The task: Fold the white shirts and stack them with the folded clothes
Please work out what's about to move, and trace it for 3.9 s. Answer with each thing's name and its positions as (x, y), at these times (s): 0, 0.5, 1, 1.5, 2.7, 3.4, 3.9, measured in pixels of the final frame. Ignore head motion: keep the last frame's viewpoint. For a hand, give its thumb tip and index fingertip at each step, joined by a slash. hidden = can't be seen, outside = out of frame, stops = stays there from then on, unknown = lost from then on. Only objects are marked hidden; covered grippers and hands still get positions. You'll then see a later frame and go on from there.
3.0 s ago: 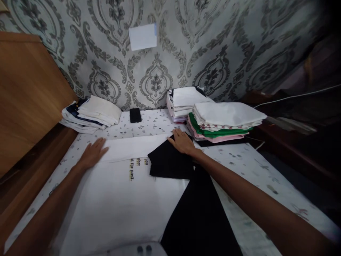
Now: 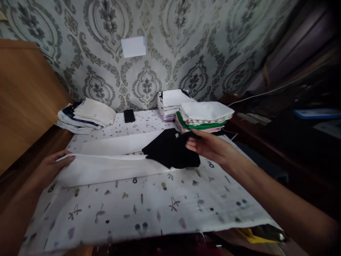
white shirt with black sleeves: (131, 156) (132, 156) (133, 157) (144, 156) (158, 150) (151, 151) (149, 153)
left hand: (78, 156)/(74, 158) (80, 159)/(78, 161) (84, 159)/(81, 161) (165, 134)/(165, 134) (180, 128)/(173, 127) (171, 132)/(166, 133) (168, 132)/(166, 134)
right hand: (190, 129)/(183, 137) (189, 147)/(192, 155) (193, 158)/(193, 160) (194, 163)/(196, 163) (193, 162)/(192, 146) (198, 161)/(194, 154) (200, 156)/(195, 152)

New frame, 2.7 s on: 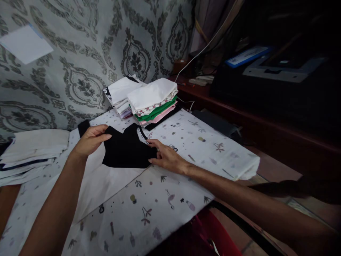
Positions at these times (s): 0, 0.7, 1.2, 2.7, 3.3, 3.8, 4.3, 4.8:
left hand: (114, 136)/(112, 136) (125, 134)/(120, 138) (125, 134)/(124, 136) (121, 134)/(120, 138) (107, 147)/(105, 150) (104, 150)/(102, 151) (106, 147)/(106, 147) (106, 148)/(107, 148)
right hand: (150, 160)/(145, 142) (156, 155)/(151, 150) (155, 150)/(152, 147) (125, 146)/(123, 142) (127, 138)/(124, 134) (128, 131)/(127, 130) (129, 131)/(126, 126) (153, 153)/(152, 149)

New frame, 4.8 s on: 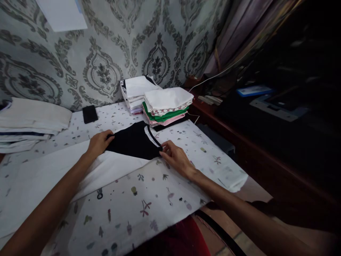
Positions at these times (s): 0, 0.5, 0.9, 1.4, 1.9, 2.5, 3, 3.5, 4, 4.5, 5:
white shirt with black sleeves: (100, 164) (101, 165) (98, 165) (101, 164) (100, 164) (99, 166) (98, 165) (99, 164) (103, 160) (103, 162) (109, 157)
left hand: (113, 137)/(113, 137) (115, 137)/(115, 137) (112, 135)/(113, 136) (29, 181)/(31, 180) (16, 184)/(16, 181) (3, 209)/(4, 202) (50, 180)/(48, 168) (45, 192)/(34, 178) (6, 192)/(7, 188) (18, 185)/(10, 191) (90, 149)/(87, 143)
right hand: (162, 152)/(161, 148) (168, 157)/(163, 153) (122, 146)/(119, 144) (111, 139)/(111, 136) (113, 137)/(112, 134) (104, 157)/(101, 149) (103, 158)/(100, 150) (104, 158)/(99, 150) (60, 184)/(61, 169) (47, 179)/(57, 166) (95, 138)/(83, 148)

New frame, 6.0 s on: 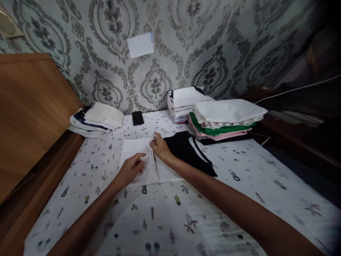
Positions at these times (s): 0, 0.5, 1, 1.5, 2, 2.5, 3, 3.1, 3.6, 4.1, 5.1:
white shirt with black sleeves: (163, 160) (161, 159) (161, 159) (161, 157) (160, 159) (161, 160) (162, 159) (162, 159) (163, 158) (183, 162) (185, 152)
left hand: (144, 162)/(146, 156) (134, 147)/(134, 140) (125, 141)/(125, 141) (129, 136)/(128, 140) (124, 177)/(122, 173) (122, 183)/(122, 177) (115, 192)/(116, 179) (117, 187)/(114, 174) (128, 165)/(120, 166) (196, 145)/(191, 144) (206, 167)/(197, 151)
right hand: (151, 143)/(150, 132) (136, 163)/(138, 152) (127, 164)/(132, 149) (126, 164)/(133, 147) (126, 164)/(132, 148) (126, 164)/(132, 149) (127, 163)/(132, 149) (127, 163)/(132, 149) (146, 138)/(141, 137) (196, 129)/(180, 131) (202, 145)/(194, 133)

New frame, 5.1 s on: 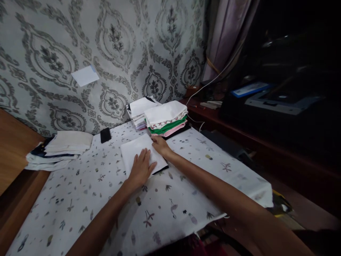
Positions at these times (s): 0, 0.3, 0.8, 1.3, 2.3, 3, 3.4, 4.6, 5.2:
white shirt with black sleeves: (141, 155) (138, 152) (142, 158) (142, 157) (138, 158) (139, 160) (142, 158) (124, 178) (122, 177)
left hand: (156, 162)/(151, 151) (147, 162)/(150, 155) (129, 145)/(129, 142) (125, 143)/(122, 145) (130, 182)/(130, 180) (127, 187)/(125, 181) (135, 177)/(130, 178) (111, 179)/(101, 173) (95, 178)/(92, 181)
right hand: (152, 145)/(146, 137) (137, 152)/(136, 147) (136, 161)/(137, 151) (129, 170)/(132, 154) (140, 155)/(140, 149) (140, 152)/(140, 148) (138, 144)/(135, 141) (122, 153)/(124, 147) (133, 154)/(135, 152)

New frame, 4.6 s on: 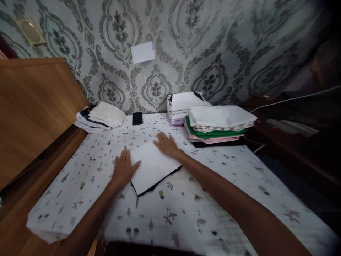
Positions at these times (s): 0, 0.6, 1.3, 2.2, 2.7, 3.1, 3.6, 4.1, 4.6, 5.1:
white shirt with black sleeves: (152, 165) (152, 164) (159, 145) (191, 97) (191, 98) (188, 98) stops
cream white shirt: (108, 114) (108, 114) (108, 114) (108, 114) (108, 114) (108, 114) (108, 110) (106, 102) (130, 157) (133, 155)
left hand: (139, 161)/(130, 150) (129, 154)/(125, 155) (148, 141)/(142, 132) (179, 101)/(176, 95) (185, 104)/(183, 99) (152, 114)/(153, 110) (118, 119)/(120, 117) (91, 90)/(96, 88) (108, 146)/(110, 146) (113, 136)/(117, 136)
right hand: (154, 140)/(156, 135) (166, 146)/(168, 144) unknown

